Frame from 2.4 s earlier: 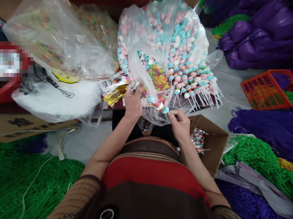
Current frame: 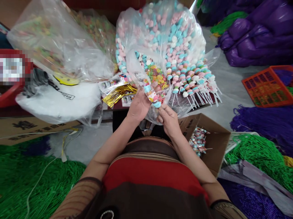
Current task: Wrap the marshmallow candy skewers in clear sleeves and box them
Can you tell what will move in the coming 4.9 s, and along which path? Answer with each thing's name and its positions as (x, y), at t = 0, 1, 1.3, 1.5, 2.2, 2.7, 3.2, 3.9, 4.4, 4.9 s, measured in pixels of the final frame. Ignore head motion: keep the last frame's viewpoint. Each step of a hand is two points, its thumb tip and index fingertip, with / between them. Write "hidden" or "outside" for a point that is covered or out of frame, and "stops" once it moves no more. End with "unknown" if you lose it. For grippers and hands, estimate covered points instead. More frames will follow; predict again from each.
marshmallow candy skewer: (152, 97) (147, 99) (146, 97) (147, 96) (150, 107) (149, 100) (148, 101) (150, 88) (152, 89) (159, 88)
clear printed candy sleeve: (145, 86) (142, 94) (143, 92) (145, 93) (149, 106) (149, 99) (148, 101) (150, 88) (152, 89) (159, 88)
left hand: (145, 84)/(150, 84) (144, 82)/(146, 91) (155, 91)/(154, 101) (154, 94)/(157, 97) (150, 88)/(152, 101) (143, 83)/(147, 82) (148, 86)/(150, 89) (158, 102)/(158, 96) (161, 102)/(158, 103) (160, 102)/(159, 110)
right hand: (160, 107)/(156, 108) (156, 112)/(153, 114) (154, 110)/(151, 113) (156, 109)/(152, 114) (151, 115)/(151, 118) (156, 109)/(152, 108) (155, 115)/(151, 117) (155, 110)/(154, 118) (155, 109)/(152, 114) (168, 101)/(164, 101)

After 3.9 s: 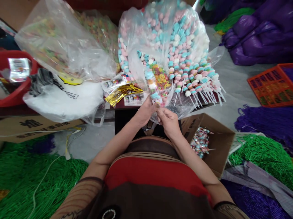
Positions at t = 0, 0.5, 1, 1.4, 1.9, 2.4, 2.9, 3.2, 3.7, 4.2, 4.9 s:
marshmallow candy skewer: (152, 87) (154, 88) (161, 86) (161, 87) (161, 90) (158, 91) (161, 97) (164, 97) (167, 97) (167, 99) (166, 101)
clear printed candy sleeve: (152, 87) (154, 88) (161, 86) (161, 87) (161, 90) (158, 91) (161, 97) (164, 97) (167, 97) (167, 98) (167, 101)
left hand: (160, 100)/(161, 95) (163, 100)/(160, 102) (162, 101)/(161, 109) (165, 103)/(161, 111) (164, 102)/(165, 103) (160, 105)/(157, 108) (162, 110)/(159, 114) (163, 112)/(160, 116) (165, 114)/(161, 116) (157, 111)/(156, 115) (158, 113)/(156, 117)
right hand: (157, 109)/(156, 117) (157, 108)/(154, 113) (170, 99)/(167, 100) (162, 100)/(163, 107) (161, 104)/(157, 105) (161, 106)/(156, 105) (158, 107)/(160, 110) (159, 106)/(160, 109) (158, 105)/(155, 99) (166, 104)/(167, 87) (165, 102)/(170, 91)

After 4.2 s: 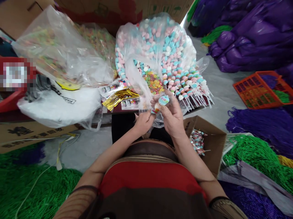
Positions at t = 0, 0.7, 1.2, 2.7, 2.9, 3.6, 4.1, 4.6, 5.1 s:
marshmallow candy skewer: (162, 102) (161, 105) (157, 108) (161, 108) (165, 110) (162, 105) (158, 102) (135, 96) (110, 90)
clear printed candy sleeve: (162, 102) (162, 104) (158, 107) (161, 107) (165, 110) (162, 105) (158, 102) (135, 96) (110, 89)
left hand: (154, 114)/(153, 118) (154, 116)/(152, 120) (153, 117)/(151, 121) (158, 118)/(158, 122) (163, 121)/(160, 122) (161, 119)/(157, 122) (157, 113)/(155, 114) unknown
right hand: (161, 107)/(162, 92) (160, 105)/(164, 96) (157, 106)/(158, 101) (154, 110)/(155, 106) (151, 116)/(154, 114) unknown

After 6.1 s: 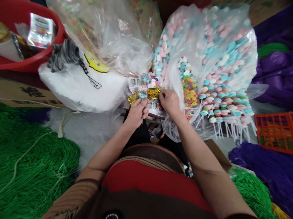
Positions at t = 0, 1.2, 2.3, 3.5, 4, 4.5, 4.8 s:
marshmallow candy skewer: (144, 86) (144, 87) (139, 86) (157, 98) (171, 111) (177, 114) (179, 99)
clear printed candy sleeve: (144, 85) (144, 85) (139, 83) (157, 98) (171, 111) (177, 114) (179, 99)
gold twist tie: hidden (158, 91) (150, 101) (158, 110) (162, 113) (168, 121) (166, 106)
left hand: (149, 96)/(148, 103) (149, 96)/(147, 103) (147, 94)/(146, 100) (158, 105)/(160, 112) (170, 108)/(167, 127) (173, 117)/(167, 129) (176, 107)/(169, 120)
right hand: (160, 93)/(158, 96) (162, 93)/(160, 97) (150, 106)/(152, 108) (159, 108)/(160, 107) (162, 117)/(166, 114) (165, 123)/(170, 124) (170, 110)/(170, 115)

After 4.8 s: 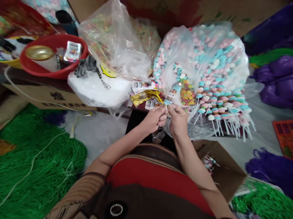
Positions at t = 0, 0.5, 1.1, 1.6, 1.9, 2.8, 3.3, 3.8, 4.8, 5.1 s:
marshmallow candy skewer: (172, 95) (170, 91) (168, 112) (159, 120) (163, 101) (217, 149) (213, 168) hidden hidden hidden
clear printed candy sleeve: (172, 95) (170, 91) (168, 112) (159, 122) (163, 99) (217, 149) (213, 168) hidden hidden hidden
gold twist tie: (162, 101) (162, 98) (170, 103) (165, 106) (166, 109) (225, 143) hidden hidden hidden hidden
left hand: (170, 101)/(166, 113) (165, 104)/(163, 106) (157, 88)/(171, 109) (165, 92)/(162, 116) (166, 95)/(158, 116) (179, 130)/(189, 128) (175, 113)/(174, 114) (153, 94)/(154, 95) (159, 105)/(158, 104) (158, 100)/(158, 101)
right hand: (166, 105)/(166, 109) (166, 102)/(165, 104) (175, 100)/(171, 102) (169, 105)/(166, 107) (168, 105)/(165, 107) (225, 143)/(229, 140) (231, 149)/(228, 146) (183, 114)/(179, 113) (166, 110)/(162, 109) (167, 109)/(163, 108)

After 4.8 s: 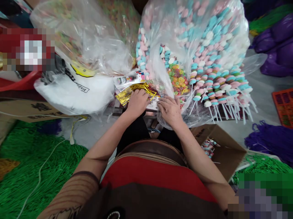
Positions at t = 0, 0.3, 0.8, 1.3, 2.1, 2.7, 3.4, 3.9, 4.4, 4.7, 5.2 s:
bunch of gold twist ties: (134, 92) (133, 92) (132, 92) (128, 94) stops
clear printed candy sleeve: (152, 104) (152, 104) (152, 104) (152, 94) (156, 85) (169, 99) (182, 99) (170, 96) (171, 94) (171, 93) (181, 100)
marshmallow candy skewer: hidden hidden hidden hidden (193, 72) (193, 72) (193, 72) (193, 74) (198, 77) (203, 80) (195, 107)
left hand: (149, 100)/(148, 98) (147, 94)/(148, 95) (148, 99)/(147, 96) (145, 87)/(147, 88) (153, 86)/(152, 86) (167, 98)/(155, 106) (169, 102)/(156, 111) (155, 100)/(153, 109) (161, 102)/(159, 108) (159, 100)/(158, 105) (158, 104)/(160, 105)
right hand: (158, 104)/(154, 104) (158, 103)/(154, 103) (154, 97)/(149, 94) (163, 96)/(157, 93) unknown

